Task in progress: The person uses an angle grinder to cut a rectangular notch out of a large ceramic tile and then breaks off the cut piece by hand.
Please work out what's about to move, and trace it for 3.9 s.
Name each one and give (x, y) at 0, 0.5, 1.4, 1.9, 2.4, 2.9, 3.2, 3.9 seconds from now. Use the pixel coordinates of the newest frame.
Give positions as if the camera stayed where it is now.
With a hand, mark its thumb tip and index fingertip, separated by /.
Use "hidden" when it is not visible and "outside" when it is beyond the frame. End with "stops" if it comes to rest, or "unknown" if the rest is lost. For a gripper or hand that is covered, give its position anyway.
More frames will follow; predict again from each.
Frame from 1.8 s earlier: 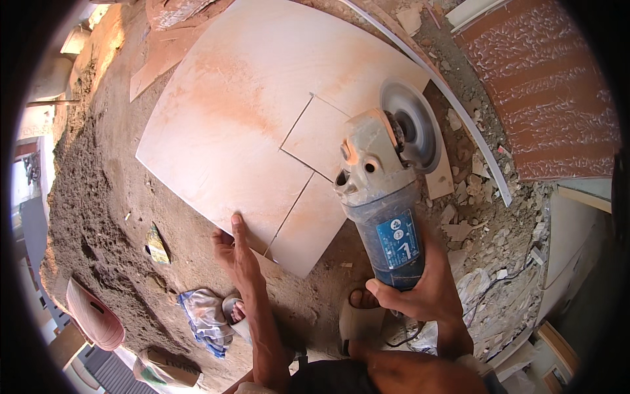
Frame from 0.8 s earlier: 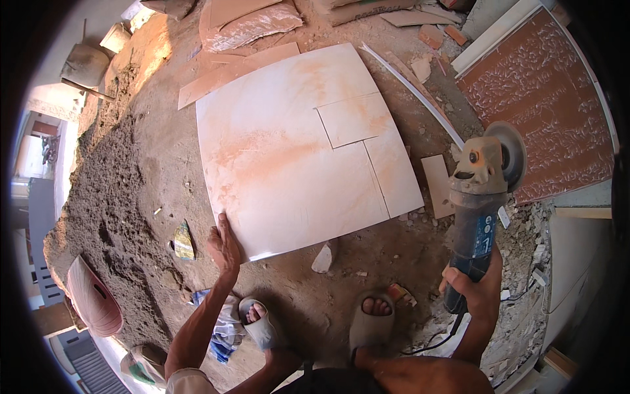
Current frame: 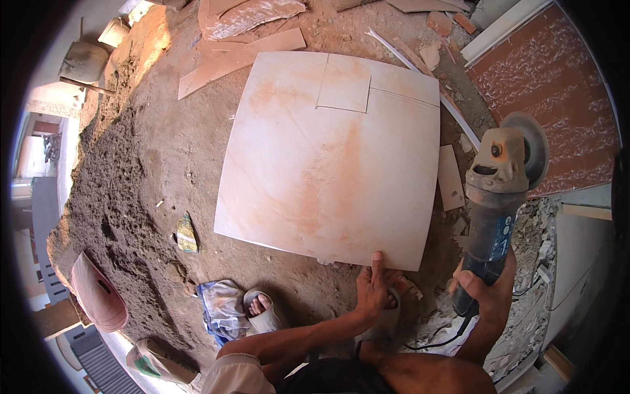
blue angle grinder: (494, 209) (490, 203) (321, 166) (270, 130) (261, 112) stops
large cream ceramic tile: (331, 156) (339, 153) (360, 160) (337, 135) stops
left hand: (376, 253)/(391, 261) (321, 209)/(326, 215) (292, 240)/(308, 249) (234, 148)/(239, 150) (263, 116)/(252, 123) (261, 115)/(253, 122) stops
right hand: (463, 276)/(481, 232) (462, 268)/(479, 227) (328, 226)/(342, 191) (275, 168)/(288, 146) (263, 147)/(280, 132) stops

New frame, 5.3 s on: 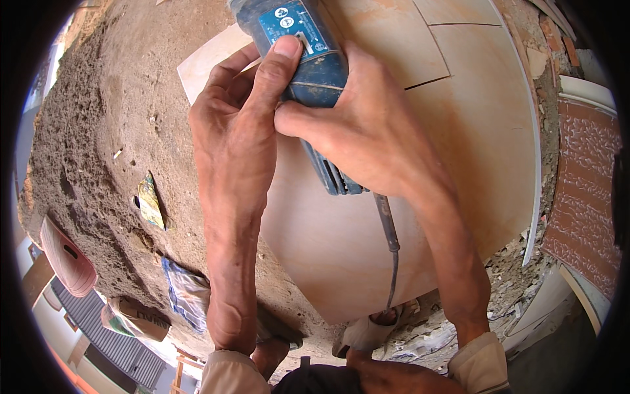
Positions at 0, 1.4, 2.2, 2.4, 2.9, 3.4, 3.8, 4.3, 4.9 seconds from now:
blue angle grinder: (300, 32) (313, 53) (318, 57) (320, 60) (323, 72) (329, 84) (331, 92) (336, 103) (342, 117)
left hand: (295, 45)/(270, 56) (310, 68)/(277, 73) (312, 74)/(280, 74) (316, 79)/(282, 78) (324, 93)/(286, 89) (328, 106)/(294, 97) (330, 112)/(302, 103) (338, 125)/(303, 112) (346, 140)/(308, 124)
right hand: (288, 114)/(317, 93) (305, 137)/(329, 115) (307, 141)/(324, 124) (309, 145)/(328, 125) (316, 159)/(337, 126) (320, 172)/(341, 134) (324, 181)/(346, 143) (329, 190)/(349, 150) (334, 202)/(351, 155)

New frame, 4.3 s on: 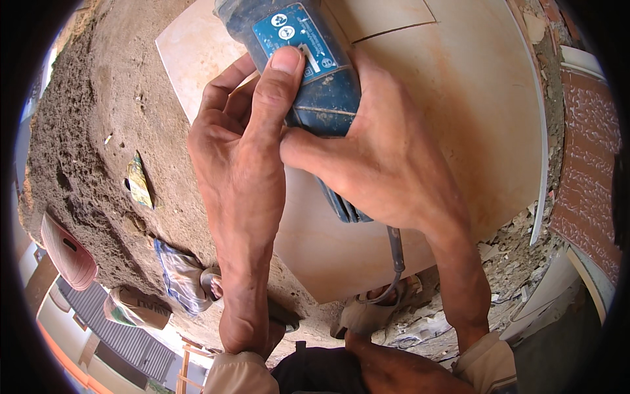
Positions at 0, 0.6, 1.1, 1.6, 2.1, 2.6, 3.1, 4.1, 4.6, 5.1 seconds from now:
blue angle grinder: (302, 43) (309, 56) (315, 65) (322, 77) (325, 90) (332, 102) (338, 114) (325, 90) (301, 42) (285, 14)
left hand: (291, 50)/(272, 62) (302, 65)/(279, 74) (309, 79)/(283, 82) (314, 98)/(286, 93) (319, 112)/(287, 101) (333, 127)/(297, 114) (343, 139)/(303, 121) (326, 110)/(293, 101) (292, 54)/(268, 66) (268, 16)/(251, 39)
right hand: (300, 138)/(327, 100) (304, 150)/(328, 104) (309, 161)/(334, 112) (312, 173)/(339, 120) (316, 186)/(343, 129) (319, 196)/(346, 136) (325, 206)/(352, 146) (321, 186)/(343, 125) (299, 136)/(326, 91) (272, 99)/(299, 86)

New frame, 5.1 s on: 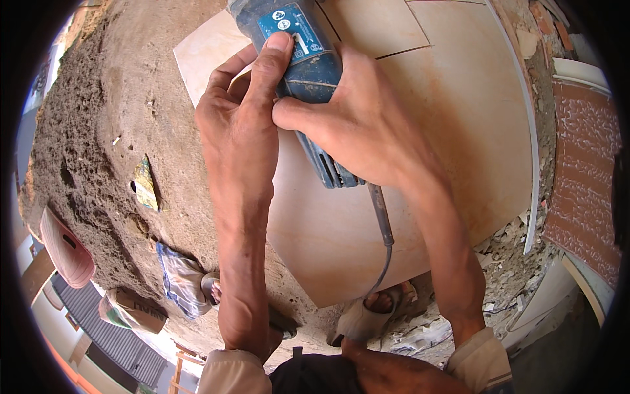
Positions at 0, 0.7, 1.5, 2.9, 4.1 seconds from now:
blue angle grinder: (298, 39) (285, 20) (279, 10) (290, 27) (301, 40)
left hand: (286, 42)/(265, 58) (264, 9)/(251, 31) (259, 5)/(245, 25) (276, 24)/(252, 43) (289, 40)/(261, 57)
right hand: (285, 115)/(307, 104) (266, 77)/(300, 88) (253, 60)/(290, 71) (275, 88)/(308, 103) (285, 108)/(319, 119)

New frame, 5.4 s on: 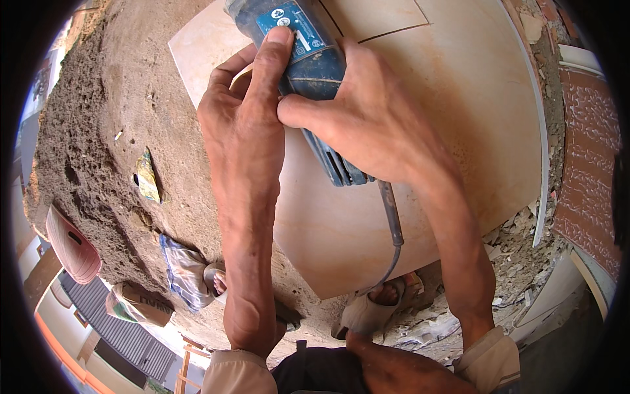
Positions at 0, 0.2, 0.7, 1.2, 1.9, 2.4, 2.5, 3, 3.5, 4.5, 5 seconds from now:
blue angle grinder: (300, 34) (301, 38) (304, 43) (309, 53) (314, 62) (318, 67) (319, 70) (322, 74) (324, 82) (331, 93) (332, 99)
left hand: (287, 37)/(266, 56) (289, 40)/(268, 58) (294, 48)/(271, 65) (299, 59)/(277, 74) (305, 67)/(280, 81) (307, 74)/(281, 88) (308, 77)/(282, 90) (309, 80)/(285, 89) (315, 89)/(288, 97) (323, 103)/(295, 105) (324, 107)/(297, 108)
right hand: (292, 111)/(323, 104) (297, 120)/(324, 100) (301, 127)/(326, 106) (303, 134)/(330, 102) (307, 145)/(334, 113) (312, 151)/(338, 118) (313, 152)/(339, 120) (315, 155)/(340, 120) (323, 164)/(344, 122) (328, 173)/(347, 124) unknown

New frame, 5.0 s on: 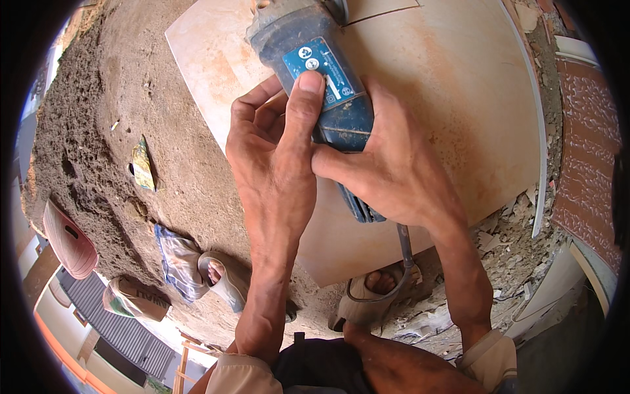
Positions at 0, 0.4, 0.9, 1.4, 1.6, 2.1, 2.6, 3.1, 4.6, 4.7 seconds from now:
blue angle grinder: (325, 74) (328, 77) (329, 78) (329, 77) (327, 76) (319, 75) (554, 78) hidden hidden hidden
large cream ceramic tile: (397, 68) (397, 68) (397, 68) (397, 68) (397, 68) (397, 68) (397, 68) (387, 107) (381, 96) (382, 95)
left hand: (316, 77)/(290, 86) (320, 80)/(292, 85) (320, 82)/(293, 87) (320, 82)/(293, 85) (319, 83)/(293, 84) (311, 87)/(286, 82) (406, 212)/(401, 164) (404, 241)/(421, 205) (302, 205)/(337, 185) (321, 198)/(352, 174)

